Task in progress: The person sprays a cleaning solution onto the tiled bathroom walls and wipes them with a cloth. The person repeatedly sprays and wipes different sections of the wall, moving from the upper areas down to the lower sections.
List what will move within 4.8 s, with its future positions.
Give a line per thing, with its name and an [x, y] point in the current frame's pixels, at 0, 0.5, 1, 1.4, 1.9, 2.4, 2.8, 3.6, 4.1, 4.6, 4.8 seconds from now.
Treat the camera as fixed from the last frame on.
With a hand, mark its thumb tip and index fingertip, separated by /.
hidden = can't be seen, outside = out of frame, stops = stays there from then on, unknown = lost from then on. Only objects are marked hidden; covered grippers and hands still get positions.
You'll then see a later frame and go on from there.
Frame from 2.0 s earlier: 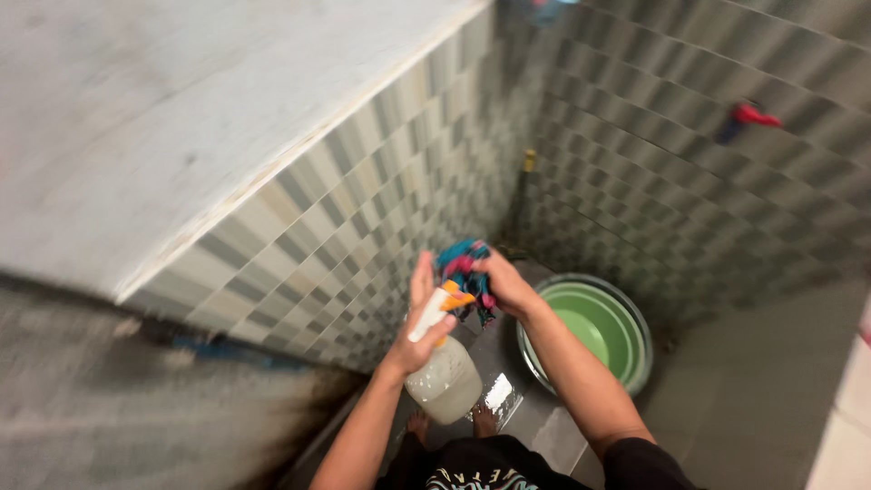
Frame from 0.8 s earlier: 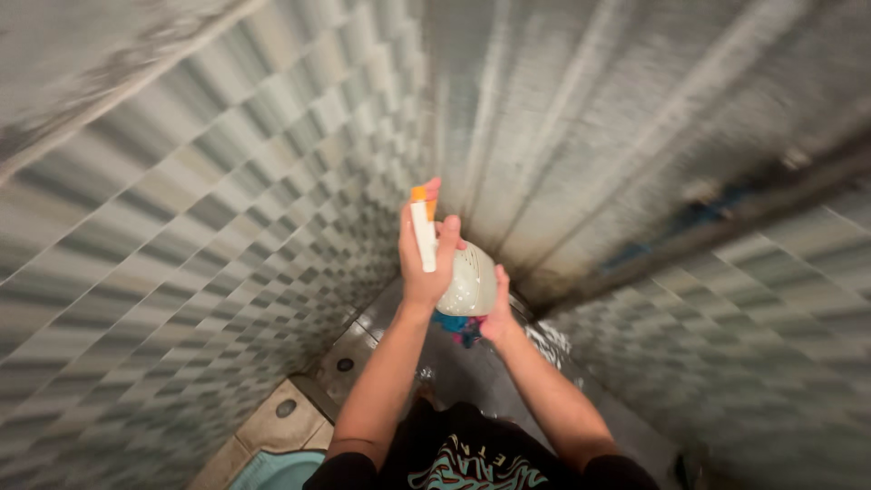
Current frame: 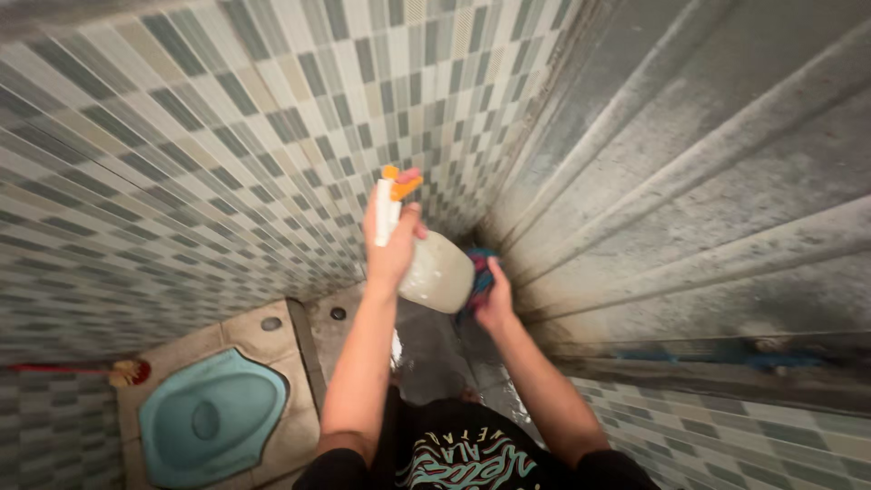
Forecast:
white spray bottle with orange nozzle: [423, 256] [394, 292] [396, 267] [420, 272] [411, 304] [416, 298] [435, 288] [435, 294] [427, 300] [423, 312] [418, 310]
blue and pink cloth: [479, 279] [493, 285] [504, 289] [508, 293] [510, 290] [479, 314] [468, 325] [477, 260] [462, 262] [471, 277] [474, 291]
left hand: [414, 209]/[406, 173] [374, 261]/[371, 221] [402, 218]/[396, 201] [423, 217]/[419, 223] [428, 240]/[423, 244] [419, 233]/[418, 241] [430, 223]/[421, 212] [444, 253]/[441, 234] [435, 260]/[437, 237] [435, 260]/[424, 262] [425, 255]/[417, 251]
right hand: [491, 261]/[473, 260] [529, 249]/[487, 255] [534, 258]/[496, 262] [538, 260]/[503, 264] [538, 255]/[505, 262] [480, 281]/[473, 292] [474, 292]/[451, 303] [459, 231]/[453, 234] [442, 234]/[441, 242] [453, 248]/[457, 256] [460, 259]/[459, 267]

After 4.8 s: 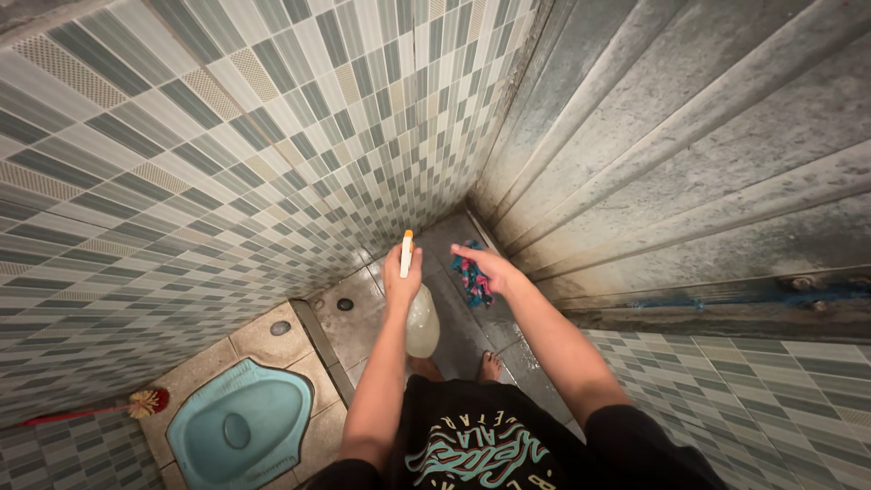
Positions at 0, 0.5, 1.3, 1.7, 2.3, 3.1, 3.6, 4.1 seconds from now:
white spray bottle with orange nozzle: [419, 304] [418, 312] [440, 260] [430, 234] [427, 191] [403, 173] [389, 169] [402, 181]
blue and pink cloth: [472, 276] [478, 302] [484, 316] [480, 286] [491, 212] outside outside outside
left hand: [419, 248]/[410, 244] [430, 252]/[415, 258] [439, 194]/[436, 202] [436, 178]/[425, 149] [406, 128]/[398, 101] [386, 122]/[380, 97] [371, 114]/[360, 86] [380, 135]/[380, 113]
right hand: [454, 246]/[455, 254] [459, 273]/[461, 284] [479, 274]/[463, 289] [468, 255]/[458, 246] [505, 179]/[482, 187] outside outside outside

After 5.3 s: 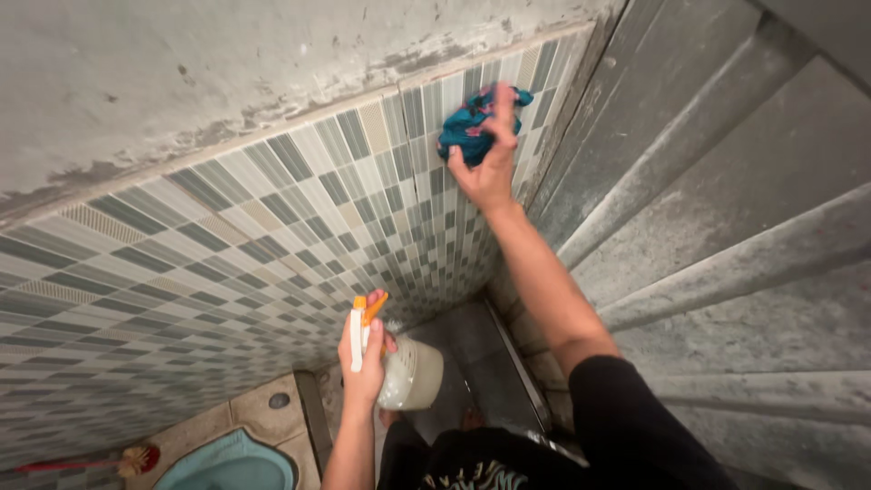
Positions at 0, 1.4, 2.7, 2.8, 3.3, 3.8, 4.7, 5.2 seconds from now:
white spray bottle with orange nozzle: [397, 363] [410, 362] [409, 362] [411, 362] [424, 352] [418, 341] [393, 331] [400, 338]
blue and pink cloth: [476, 124] [478, 187] [516, 121] [500, 178] [550, 53] [428, 212] [457, 167] [467, 206]
left hand: [373, 321]/[371, 295] [391, 315]/[391, 292] [390, 316]/[388, 294] [394, 316]/[395, 294] [410, 302]/[413, 283] [397, 288]/[401, 271] [391, 289]/[398, 271] [401, 298]/[406, 277]
right hand: [457, 143]/[479, 115] [454, 201]/[476, 173] [510, 122]/[544, 99] [505, 169]/[537, 156] [540, 84]/[572, 45] [431, 231]/[410, 224] [448, 173]/[484, 152] [476, 195]/[495, 185]

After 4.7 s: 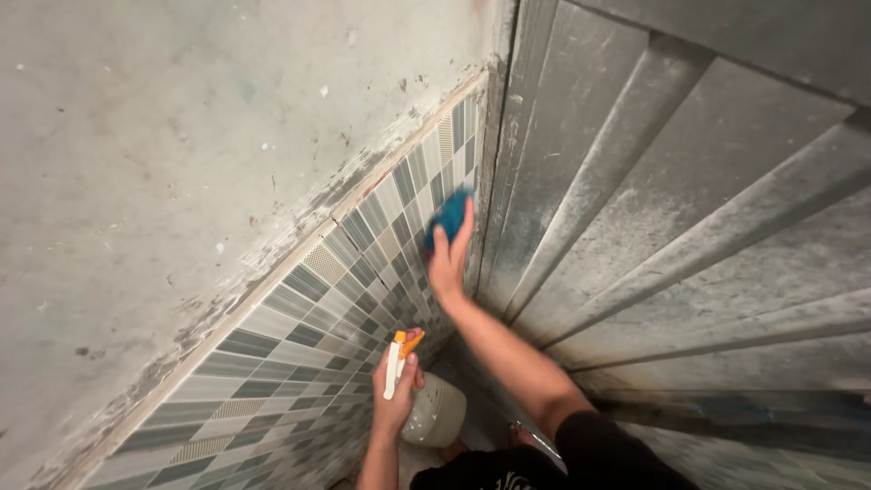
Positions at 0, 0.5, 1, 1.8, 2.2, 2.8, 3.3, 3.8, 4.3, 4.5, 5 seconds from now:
white spray bottle with orange nozzle: [423, 399] [432, 406] [437, 408] [456, 406] [456, 415] [479, 422] [473, 406] [471, 417] [464, 415] [458, 411] [451, 403]
blue and pink cloth: [448, 220] [465, 252] [451, 214] [465, 178] [480, 276] [498, 232] [508, 245] [504, 259] [478, 283] [501, 251] [452, 306]
left hand: [412, 356]/[414, 335] [424, 364]/[424, 341] [430, 362]/[431, 341] [452, 361]/[455, 339] [452, 374]/[451, 353] [469, 383]/[466, 362] [472, 364]/[468, 351] [467, 370]/[466, 367] [460, 394]/[460, 376] [452, 397]/[451, 375] [445, 387]/[443, 372]
right hand: [441, 229]/[470, 201] [472, 240]/[488, 225] [443, 241]/[476, 204] [434, 221]/[469, 172] [500, 253]/[490, 251] [479, 242]/[512, 217] [498, 252]/[523, 234] [496, 261]/[520, 243] [482, 273]/[485, 268] [494, 258]/[516, 240] [447, 322]/[448, 313]

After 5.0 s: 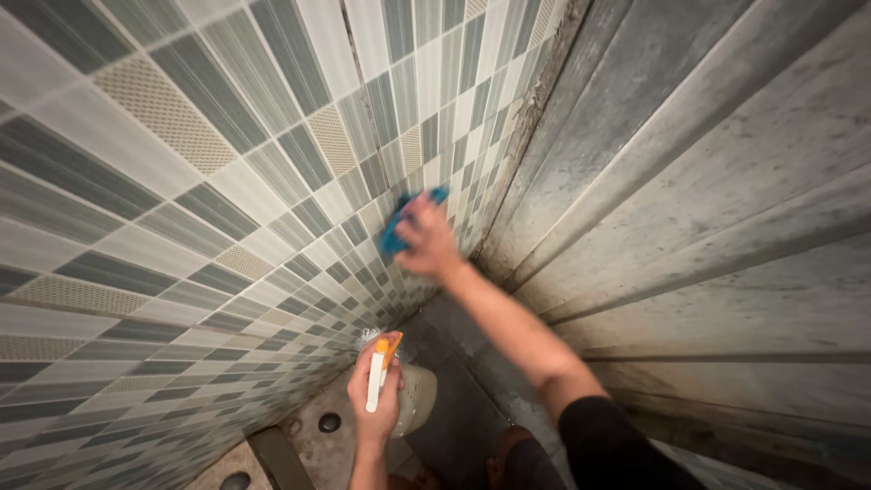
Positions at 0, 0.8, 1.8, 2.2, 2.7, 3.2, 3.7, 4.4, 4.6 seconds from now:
blue and pink cloth: [407, 222] [469, 151] [412, 245] [412, 286] [438, 249] [444, 231] [463, 244] [445, 252] [443, 268]
left hand: [393, 363]/[390, 338] [400, 372]/[403, 346] [417, 355]/[417, 338] [406, 353]/[404, 336] [398, 358]/[394, 342] [407, 364]/[406, 350] stops
right hand: [398, 253]/[400, 231] [447, 177]/[485, 141] [399, 260]/[410, 247] [401, 297]/[413, 280] [428, 260]/[446, 239] [441, 243]/[457, 227] [454, 257]/[468, 242] [448, 253]/[463, 236] [439, 271]/[455, 258]

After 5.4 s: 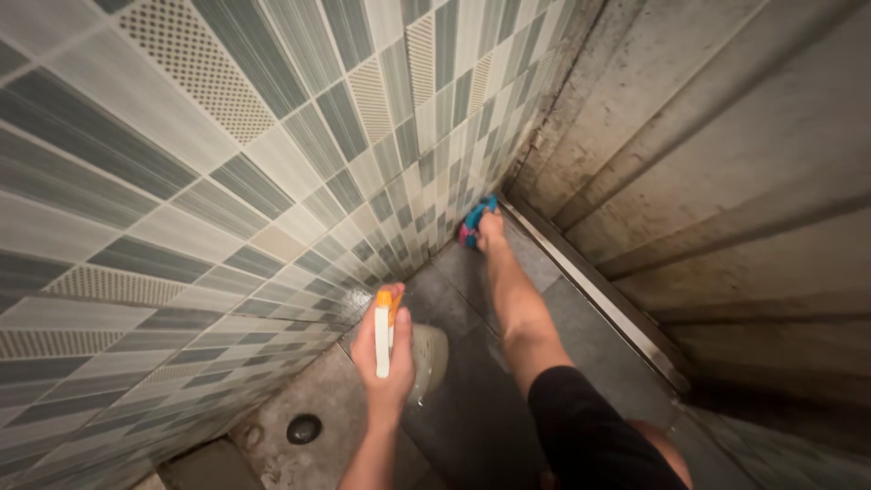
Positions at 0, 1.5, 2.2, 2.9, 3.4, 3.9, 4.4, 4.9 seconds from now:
white spray bottle with orange nozzle: [414, 351] [425, 357] [430, 356] [446, 355] [460, 388] [545, 417] hidden hidden
blue and pink cloth: [476, 222] [493, 163] [435, 232] [417, 106] outside [468, 36] hidden outside
left hand: [402, 313]/[393, 288] [420, 312]/[409, 289] [424, 307]/[413, 283] [435, 301]/[422, 275] [470, 352]/[452, 324] [511, 353]/[483, 318] [752, 283]/[678, 127] unknown
right hand: [485, 203]/[481, 197] [505, 145]/[507, 136] [451, 208]/[431, 214] [411, 146]/[421, 87] [449, 13]/outside [451, 48]/outside unknown

